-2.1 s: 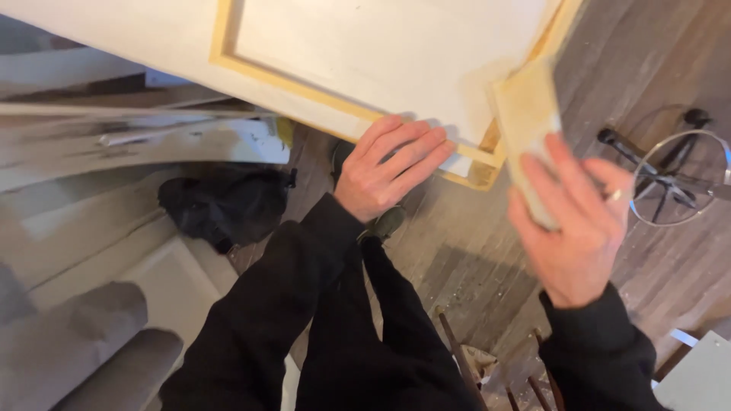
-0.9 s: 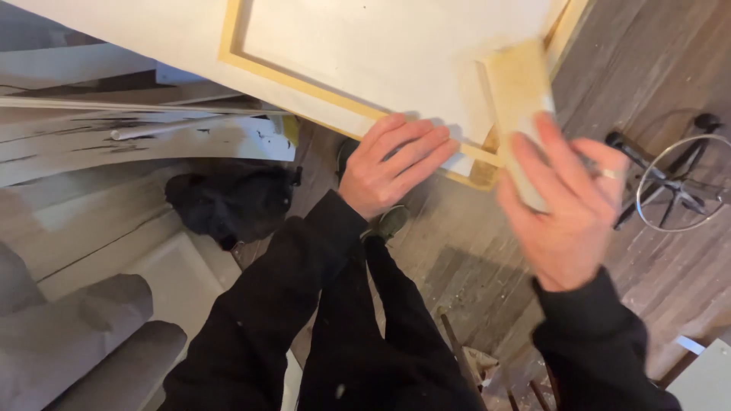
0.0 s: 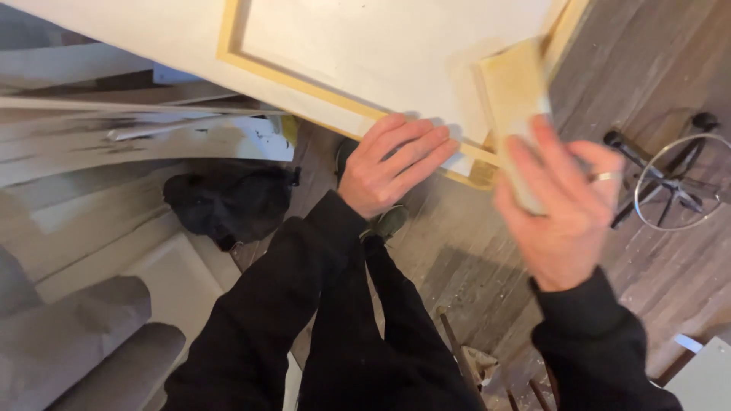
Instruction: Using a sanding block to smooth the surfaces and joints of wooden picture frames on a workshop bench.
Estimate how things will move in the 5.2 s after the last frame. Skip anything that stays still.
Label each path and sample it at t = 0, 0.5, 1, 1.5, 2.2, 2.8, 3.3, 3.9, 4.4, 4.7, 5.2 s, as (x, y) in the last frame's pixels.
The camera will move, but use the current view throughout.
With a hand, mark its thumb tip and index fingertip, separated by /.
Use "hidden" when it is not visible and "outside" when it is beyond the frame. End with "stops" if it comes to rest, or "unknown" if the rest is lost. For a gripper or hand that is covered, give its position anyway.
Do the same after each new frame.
sanding block: (525, 137) (547, 155) (505, 169) (516, 144) (499, 175) (506, 175) (499, 154) (486, 147) (531, 148) (528, 150) (489, 165)
light wooden picture frame: (400, 37) (398, 31) (388, 30) (397, 37) (386, 28) (384, 27) (392, 36) (392, 34) (395, 32) (390, 32) (385, 26)
left hand: (438, 152)/(451, 138) (434, 151)/(447, 135) (431, 152)/(445, 137) (436, 154)/(450, 139) (430, 156)/(444, 144) (430, 160)/(443, 147) (430, 159)/(444, 147) (427, 158)/(441, 145) stops
right hand: (512, 176)/(514, 149) (524, 191)/(520, 164) (502, 200)/(495, 173) (506, 186)/(507, 157) (494, 205)/(489, 182) (502, 205)/(496, 180) (502, 193)/(496, 162) (487, 187)/(483, 155) (506, 187)/(506, 154) (506, 190)/(506, 160) (483, 197)/(482, 170)

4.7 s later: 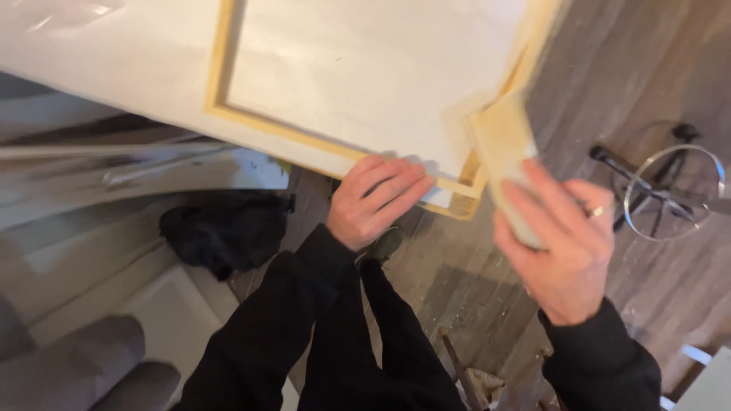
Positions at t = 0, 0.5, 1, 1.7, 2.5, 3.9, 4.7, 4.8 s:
sanding block: (516, 177) (480, 192) (503, 168) (481, 187) (509, 184) (480, 207) (612, 291) (598, 310)
light wooden picture frame: (379, 69) (374, 63) (382, 65) (385, 72) (377, 67) (369, 69) (368, 82) (357, 82)
left hand: (415, 187)/(428, 175) (416, 185)/(429, 173) (416, 187)/(427, 175) (418, 189)/(431, 176) (413, 188)/(425, 176) (413, 191)/(423, 178) (413, 229)/(418, 213) (407, 252)/(417, 244)
right hand: (497, 215)/(495, 187) (475, 222)/(473, 197) (491, 209)/(489, 182) (481, 220)/(475, 191) (493, 222)/(490, 195) (482, 234)/(473, 210) (580, 317)/(608, 294) (577, 331)/(605, 307)

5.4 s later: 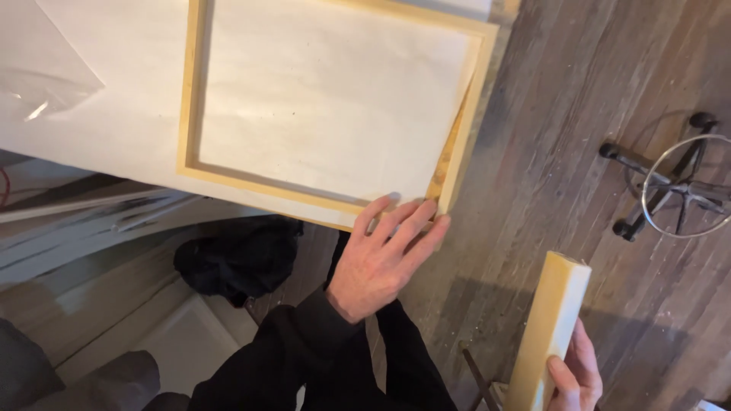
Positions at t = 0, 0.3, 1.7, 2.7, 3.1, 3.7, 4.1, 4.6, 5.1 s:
sanding block: (546, 342) (548, 338) (540, 273) (582, 268) (545, 180) (530, 191) (505, 241) (523, 201) (521, 197)
light wooden picture frame: (328, 108) (326, 103) (341, 117) (362, 115) (355, 112) (355, 117) (351, 119) (360, 118) (356, 111)
left hand: (422, 241)/(441, 212) (431, 234)/(436, 222) (459, 230)/(466, 197) (534, 193)/(541, 89) (445, 69)/(438, 60) (442, 79)/(448, 39) (432, 82)/(447, 26) (439, 81)/(456, 27) (438, 77)/(452, 27)
right hand: (552, 369)/(570, 319) (554, 363)/(572, 312) (578, 285)/(563, 217) (584, 283)/(615, 224) (518, 186)/(521, 137) (496, 193)/(491, 147) (472, 246)/(472, 201) (487, 192)/(491, 149) (483, 194)/(489, 146)

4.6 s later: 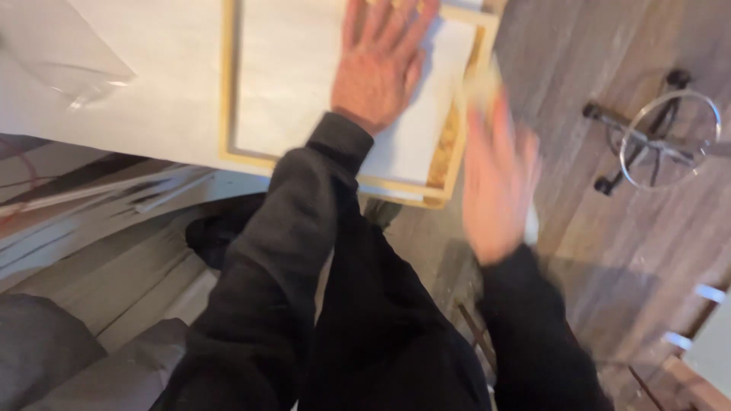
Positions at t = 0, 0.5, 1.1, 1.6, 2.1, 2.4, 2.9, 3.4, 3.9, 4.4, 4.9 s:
sanding block: (500, 154) (499, 151) (504, 131) (501, 177) (489, 215) (483, 231) (507, 130) (495, 187) (498, 180) (514, 125) (482, 220)
right hand: (470, 149)/(470, 110) (466, 151)/(468, 107) (485, 133)/(479, 87) (467, 181)/(468, 142) (459, 223)/(458, 184) (452, 236)/(453, 204) (479, 136)/(480, 85) (463, 190)/(463, 150) (467, 179)/(466, 136) (482, 125)/(480, 76) (455, 231)/(454, 192)

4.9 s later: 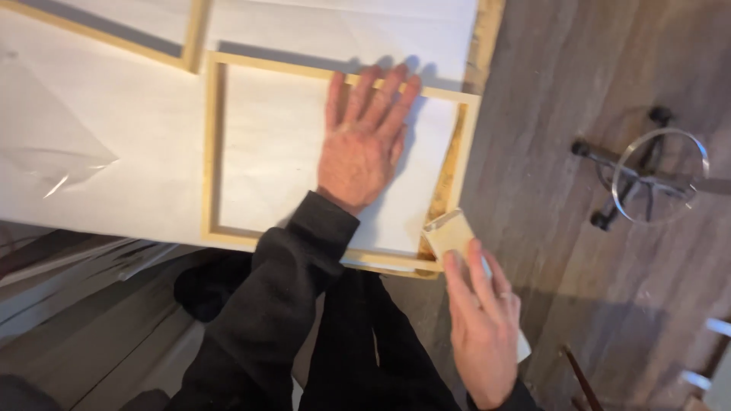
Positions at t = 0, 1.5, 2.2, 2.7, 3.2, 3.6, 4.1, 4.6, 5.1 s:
sanding block: (476, 288) (517, 232) (525, 192) (518, 139) (508, 121) (503, 113) (491, 189) (463, 280) (483, 206)
light wooden picture frame: (336, 166) (360, 119) (368, 122) (377, 130) (374, 138) (371, 137) (377, 131) (379, 140) (377, 142)
left hand: (411, 125)/(414, 79) (276, 80)/(273, 67) (288, 79)/(286, 59) (385, 57)/(385, 15) (423, 53)/(422, 54) (420, 57)/(440, 19) (418, 58)/(442, 16) (416, 58)/(443, 15) (410, 65)/(440, 19)
right hand: (450, 297)/(446, 260) (493, 246)/(505, 208) (504, 204)/(518, 160) (492, 141)/(493, 95) (487, 116)/(481, 66) (484, 116)/(480, 66) (459, 181)/(457, 137) (433, 283)/(434, 248) (456, 213)/(455, 165)

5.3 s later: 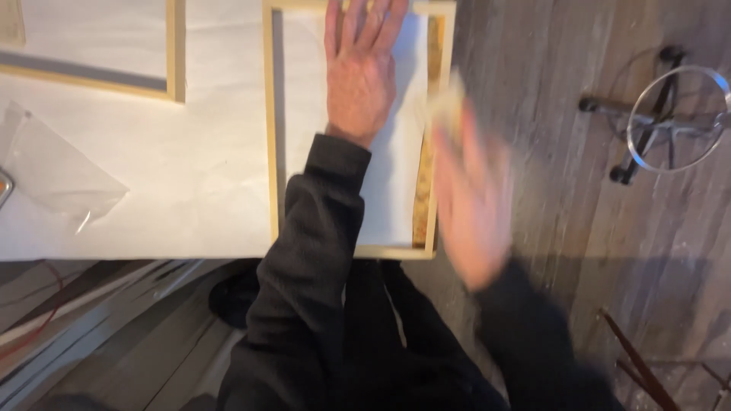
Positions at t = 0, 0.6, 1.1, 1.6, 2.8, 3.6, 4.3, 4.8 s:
sanding block: (468, 166) (463, 249) (478, 126) (474, 129) (453, 181) (464, 141) (449, 204) (461, 151)
left hand: (382, 48)/outside (388, 49)/outside (388, 43)/(390, 29) unknown
right hand: (442, 185)/(436, 141) (434, 240)/(432, 204) (452, 153)/(445, 113) (449, 143)/(445, 100) (431, 166)/(435, 116) (437, 131)/(447, 81) (428, 186)/(434, 139) (435, 144)/(445, 96)

